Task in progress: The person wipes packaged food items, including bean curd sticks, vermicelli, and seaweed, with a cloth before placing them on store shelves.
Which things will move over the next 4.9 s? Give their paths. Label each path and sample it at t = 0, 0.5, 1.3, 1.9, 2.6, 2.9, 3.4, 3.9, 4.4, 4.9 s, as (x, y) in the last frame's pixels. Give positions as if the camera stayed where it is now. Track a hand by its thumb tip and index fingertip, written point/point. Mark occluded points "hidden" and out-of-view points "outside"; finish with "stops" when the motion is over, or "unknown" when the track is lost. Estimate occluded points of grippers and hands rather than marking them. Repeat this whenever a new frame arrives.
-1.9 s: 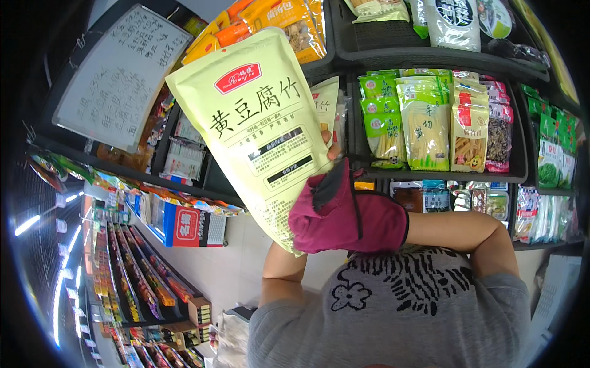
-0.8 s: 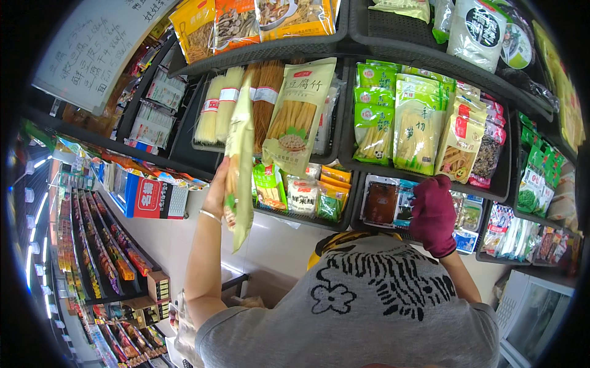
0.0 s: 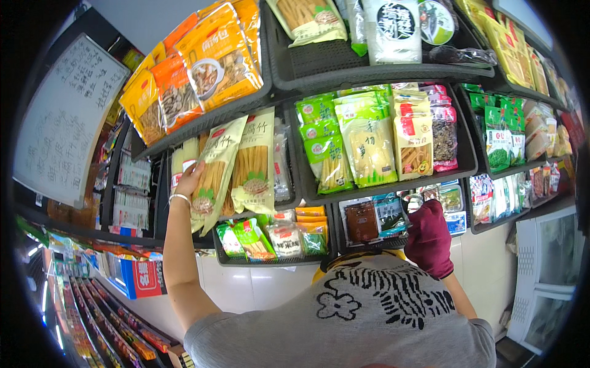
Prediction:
pale yellow bag of bean curd sticks: (215, 173) (241, 167) stops
pale yellow bag of bean curd sticks: (309, 17) (309, 17) outside (302, 32) (341, 208) (344, 224) (352, 225) (359, 210) (317, 135) (304, 168)
magenta and dark gray cloth: (429, 239) (429, 236) (458, 271) (444, 191) (333, 115) (335, 138) (332, 146) (338, 129) (314, 193) (392, 103)
left hand: (203, 161)/(200, 164) (244, 118)/(240, 114) (314, 21)/(296, 22) (298, 150)/(270, 116) (335, 229)/(322, 210) (329, 239)/(314, 214) (338, 244)/(324, 215) (340, 246)/(326, 218) (305, 245)/(291, 222) (288, 259)/(267, 231)
right hand: (418, 228)/(419, 216) (418, 225)/(412, 216) (452, 264)/(459, 255) (416, 196)/(427, 159) (310, 123)/(325, 90) (310, 90)/(321, 73) (348, 114)/(353, 106) (342, 78)/(347, 63) (326, 183)/(318, 165) (410, 88)/(390, 60)

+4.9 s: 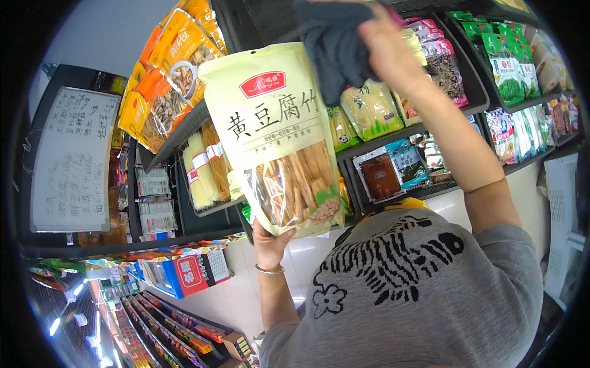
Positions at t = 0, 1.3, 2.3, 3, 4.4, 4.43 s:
pale yellow bag of bean curd sticks: (275, 138) (240, 128) (231, 155) (229, 178) (279, 143) (273, 145)
magenta and dark gray cloth: (339, 46) (332, 136) (302, 205) (245, 143) (367, 95) (369, 90)
left hand: (295, 230)/(271, 205) (294, 231)/(258, 202) (238, 197)/(247, 167) (233, 191)/(247, 161) (213, 157)/(220, 132) (213, 158)/(219, 134)
right hand: (354, 24)/(320, 4) (323, 193)/(307, 141) (318, 241)/(284, 235) (250, 201)/(217, 172) (379, 65)/(361, 55) (372, 73)/(353, 58)

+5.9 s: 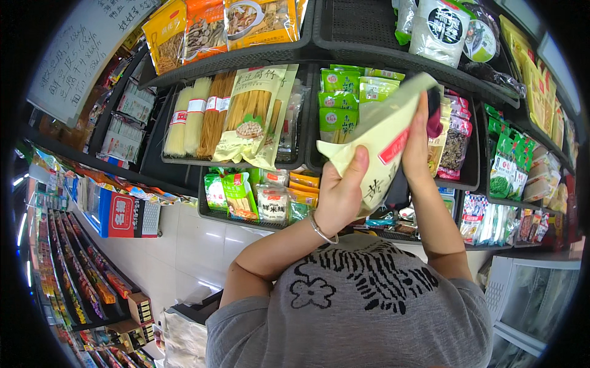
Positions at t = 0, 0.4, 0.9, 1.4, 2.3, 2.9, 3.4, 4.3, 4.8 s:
pale yellow bag of bean curd sticks: (383, 147) (401, 165) (356, 160) (321, 104) (383, 112) stops
magenta and dark gray cloth: (431, 120) (421, 236) (390, 203) (385, 211) (407, 227) (418, 262) (441, 214) (443, 199) (438, 189)
white and green vermicelli bag: hidden hidden hidden hidden outside outside (448, 9) (388, 149) (406, 171)
left hand: (357, 146)/(372, 134) (375, 118)/(372, 114) (333, 172)/(332, 164) (309, 113)/(294, 98) outside outside (375, 23)/(372, 14) (337, 176)/(356, 165) (362, 208)/(364, 168)
right hand: (397, 126)/(406, 102) (423, 173)/(425, 161) (383, 155)/(382, 159) (385, 188)/(380, 191) (424, 217)/(418, 216) (434, 247)/(428, 247) (467, 196)/(452, 177) (423, 187)/(418, 163) (417, 129)/(422, 93)

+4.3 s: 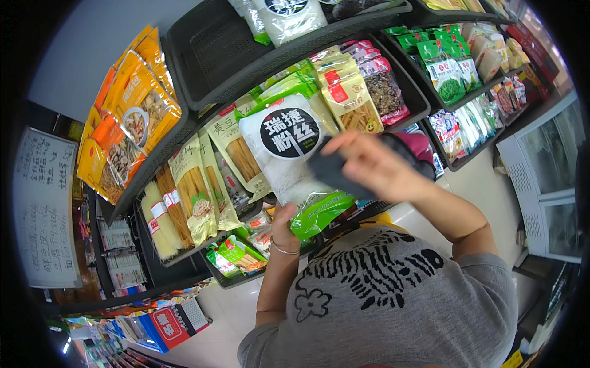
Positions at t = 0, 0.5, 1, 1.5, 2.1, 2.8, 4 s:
magenta and dark gray cloth: (378, 166) (366, 160) (349, 140) (333, 121) (355, 221) (300, 116) (443, 113)
white and green vermicelli bag: (295, 161) (323, 168) (319, 179) (301, 171) (322, 146) (290, 194) (338, 136)
left hand: (281, 205)/(296, 180) (319, 217)/(303, 178) (302, 227)/(283, 183) (276, 209)/(284, 178) (288, 209)/(271, 178) (281, 213)/(300, 193) (307, 152)/(345, 129)
right hand: (348, 170)/(331, 151) (302, 127)/(286, 90) (290, 156)/(272, 127) (308, 188)/(293, 157) (321, 169)/(313, 138) (266, 180)/(244, 139) (467, 109)/(464, 77)

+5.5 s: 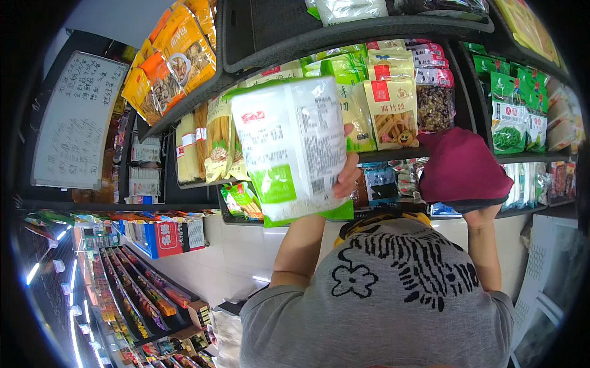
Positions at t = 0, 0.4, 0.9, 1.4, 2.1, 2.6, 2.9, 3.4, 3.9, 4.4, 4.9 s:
magenta and dark gray cloth: (461, 170) (451, 179) (444, 184) (442, 187) (438, 185) (432, 177) (436, 178) (434, 180) (445, 185) (452, 190) (447, 187)
white and green vermicelli bag: (293, 149) (288, 145) (290, 147) (293, 148) (301, 150) (374, 114) (381, 118) (389, 121) (391, 133) (394, 151) (391, 139)
left hand: (300, 139)/(351, 125) (294, 131)/(330, 109) (297, 134)/(333, 113) (305, 137)/(345, 118) (301, 139)/(348, 123) (346, 136)/(330, 114) (359, 140)/(339, 111) (370, 156)/(347, 115) (353, 149)/(330, 99) (345, 98)/(345, 102) (334, 75)/(340, 91)
right hand: (504, 174)/(478, 153) (494, 177)/(469, 160) (490, 184)/(462, 167) (489, 183)/(455, 165) (478, 177)/(448, 163) (420, 180)/(420, 148) (429, 176)/(425, 161) (414, 182)/(422, 150) (417, 192)/(427, 153) (426, 182)/(431, 152) (422, 193)/(432, 151)

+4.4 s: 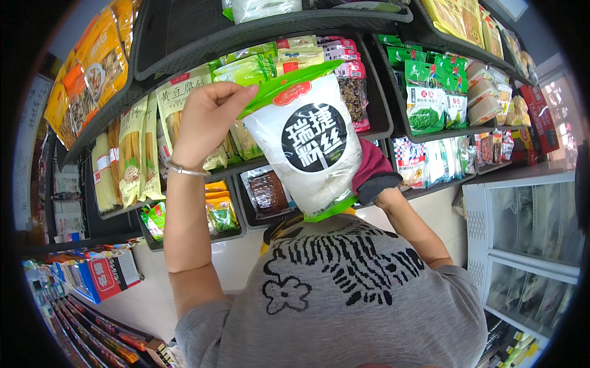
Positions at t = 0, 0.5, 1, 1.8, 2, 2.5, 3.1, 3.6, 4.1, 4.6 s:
magenta and dark gray cloth: (373, 173) (367, 171) (315, 113) (350, 152) (348, 163) (343, 144) (302, 183) (352, 173) (354, 174) (354, 132)
white and green vermicelli bag: (306, 143) (302, 131) (294, 131) (281, 133) (275, 133) (282, 87) (196, 133) (196, 138) (202, 141) (250, 150)
left hand: (252, 93)/(252, 97) (240, 68)/(246, 85) (271, 87)/(285, 90) (218, 51)/(254, 41) (216, 55)/(247, 50) (250, 109)/(239, 89) (190, 140)/(226, 110) (193, 151)/(226, 120) (204, 152)/(246, 132) (241, 154)/(296, 152)
right hand: (345, 170)/(345, 140) (342, 182)/(347, 140) (292, 158)/(284, 130) (323, 114)/(308, 99) (327, 131)/(316, 109) (310, 147)/(316, 116) (320, 186)/(306, 176) (365, 167)/(364, 148) (363, 169)/(362, 150) (366, 136)/(365, 111)

